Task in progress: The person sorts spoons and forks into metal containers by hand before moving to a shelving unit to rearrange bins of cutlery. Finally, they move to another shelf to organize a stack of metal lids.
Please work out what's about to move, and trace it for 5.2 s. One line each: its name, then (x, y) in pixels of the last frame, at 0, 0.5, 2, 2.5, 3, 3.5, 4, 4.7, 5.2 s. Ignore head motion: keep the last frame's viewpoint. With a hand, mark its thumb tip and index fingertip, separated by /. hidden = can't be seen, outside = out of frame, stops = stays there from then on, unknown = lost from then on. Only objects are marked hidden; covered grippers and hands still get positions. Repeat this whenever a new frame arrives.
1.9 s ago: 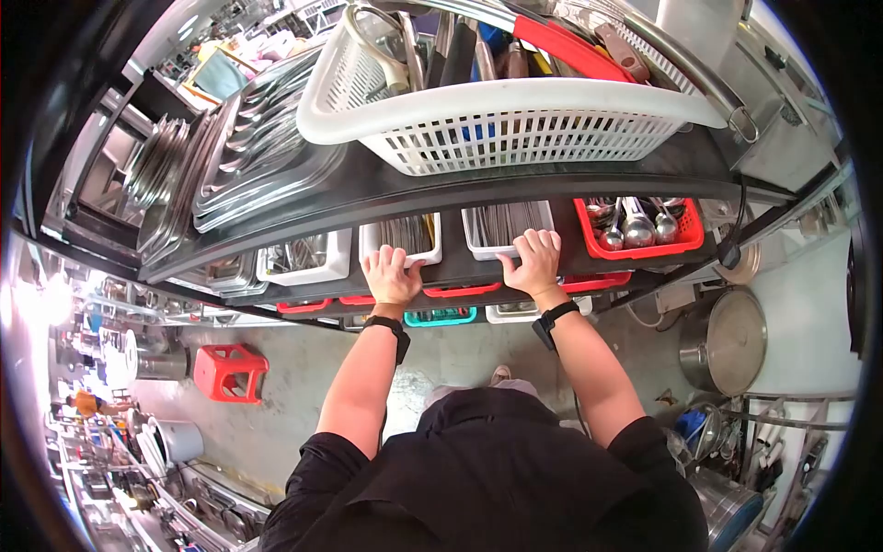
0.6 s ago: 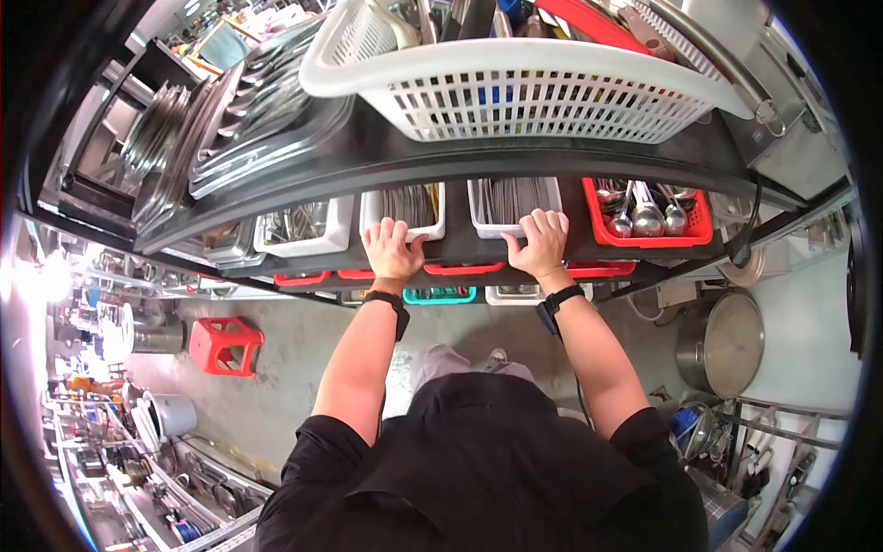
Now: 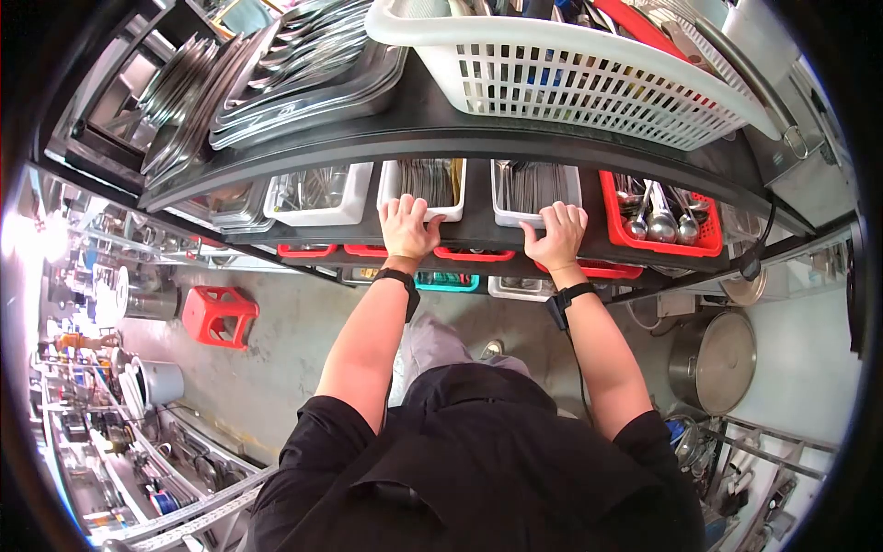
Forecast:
left hand: (439, 215)/(424, 211) (439, 215)/(424, 212) (397, 253)/(402, 222) (207, 204)/(192, 186) (198, 195)/(190, 182) stops
right hand: (524, 222)/(542, 219) (524, 222)/(542, 220) (515, 221)/(533, 203) (343, 151)/(344, 130) (349, 149)/(354, 130) (342, 151)/(345, 132) (343, 149)/(342, 132) (338, 149)/(342, 135) (348, 149)/(348, 134)

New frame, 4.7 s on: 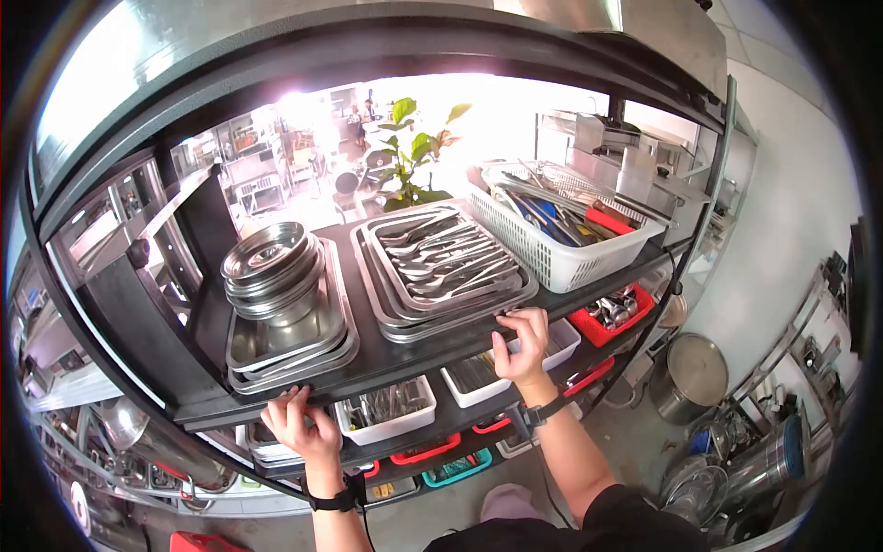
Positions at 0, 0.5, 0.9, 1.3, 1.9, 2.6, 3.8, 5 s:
left hand: (305, 411)/(306, 389) (307, 411)/(307, 390) (306, 412)/(307, 389) (307, 414)/(306, 390) (309, 412)/(305, 390) (306, 388)/(283, 384) (379, 493)/(361, 482) outside
right hand: (496, 332)/(502, 321) (496, 333)/(502, 321) (497, 333)/(502, 320) (498, 334)/(502, 321) (500, 331)/(502, 319) (504, 328)/(502, 318) (522, 426)/(517, 421) (473, 536)/(476, 530)

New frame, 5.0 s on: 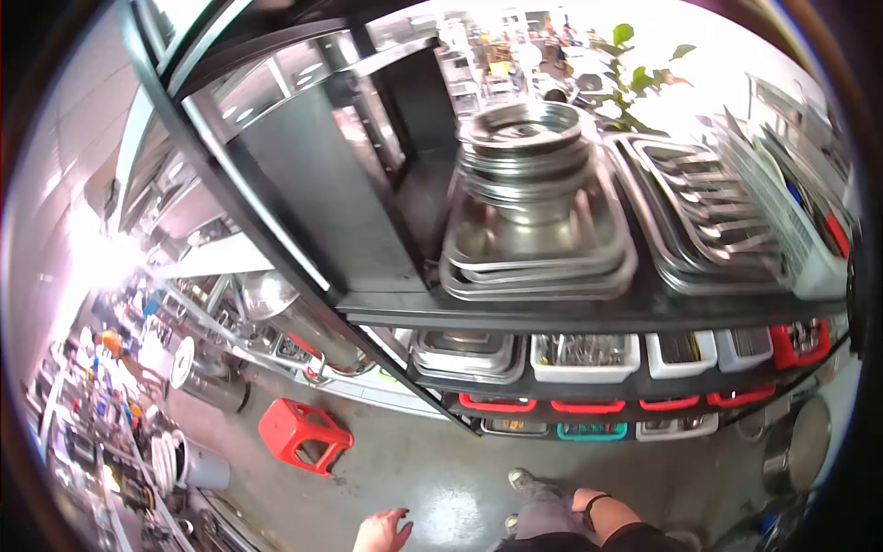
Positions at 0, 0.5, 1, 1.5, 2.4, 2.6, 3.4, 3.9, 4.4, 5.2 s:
left hand: (409, 524)/(403, 514) (378, 480)/(376, 478) (278, 500)/(277, 500) (249, 442)/(249, 438) (253, 385)/(256, 383) (262, 391)/(267, 389) (299, 548)/(308, 548) (361, 521)/(369, 518) (488, 504)/(497, 500) (671, 450)/(684, 437)
right hand: (571, 509)/(576, 503) (496, 451)/(498, 439) (297, 389)/(299, 383) (302, 375)/(304, 369) (296, 420)/(301, 419) (292, 463)/(300, 465) outside outside outside outside

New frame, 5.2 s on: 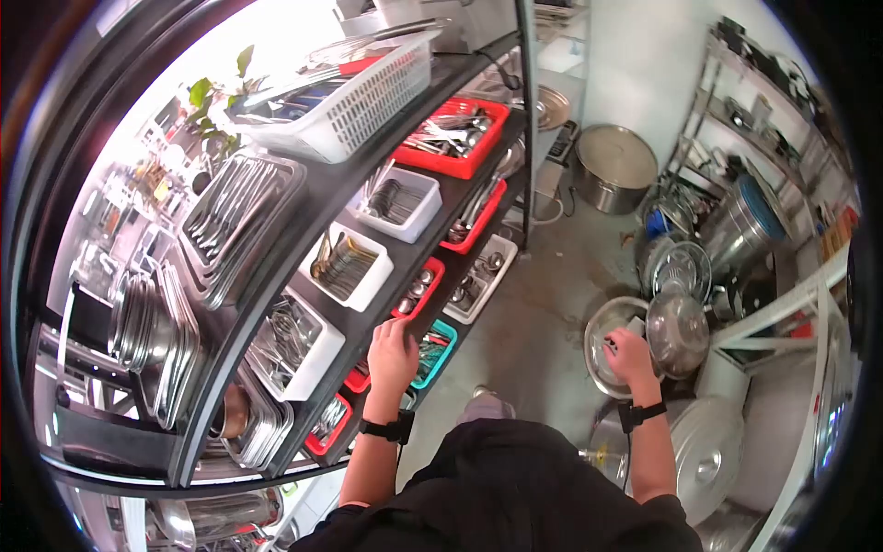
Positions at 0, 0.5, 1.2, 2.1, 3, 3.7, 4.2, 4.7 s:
pale lavender plastic bin of spoons: (395, 201) (395, 201) (395, 201) (397, 205) (417, 206) (402, 203) stops
left hand: (411, 338)/(407, 321) (381, 283)/(363, 273) (380, 277)/(368, 286) (389, 280)/(380, 289) (376, 273)/(366, 282) (377, 274)/(366, 282) (378, 277)/(363, 280) (326, 348)/(300, 344)
right hand: (605, 349)/(609, 341) (496, 235)/(490, 224) (423, 220)/(427, 208) (421, 220)/(426, 206) (452, 228)/(458, 214) (420, 218)/(424, 205) (420, 217)/(423, 205) (392, 258)/(372, 239)

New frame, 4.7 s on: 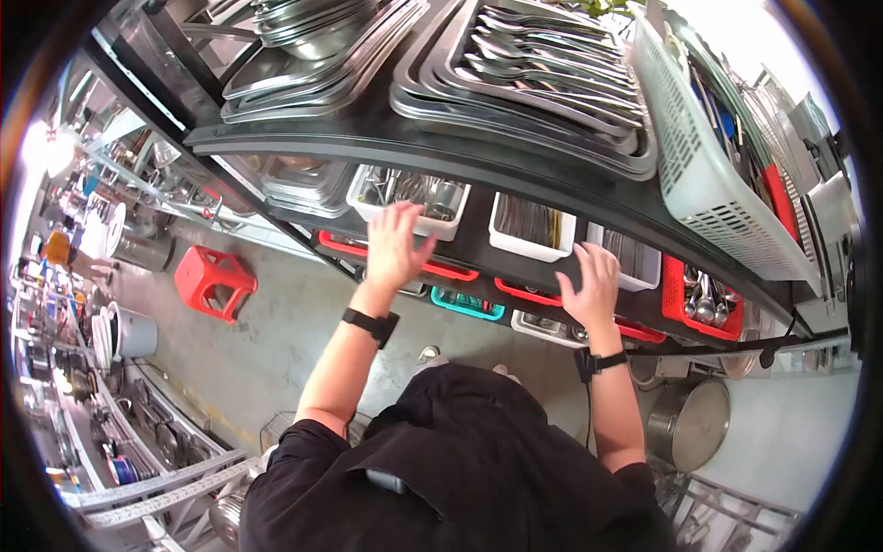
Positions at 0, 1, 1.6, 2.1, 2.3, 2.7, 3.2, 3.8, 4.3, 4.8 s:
left hand: (432, 235)/(423, 206) (407, 213)/(391, 204) (405, 210)/(388, 199) (404, 209)/(384, 198) (403, 210)/(383, 199) (401, 211)/(383, 200) (405, 212)/(387, 200) (466, 277)/(471, 268) (560, 328)/(569, 323) (556, 337)/(562, 330)
right hand: (562, 274)/(578, 246) (507, 245)/(519, 247) (531, 250)/(550, 238) (594, 262)/(605, 274) (593, 262)/(605, 272) (595, 263)/(608, 275) (598, 263)/(609, 277) (684, 318)/(707, 321) (699, 314)/(704, 321) (702, 307)/(706, 314)

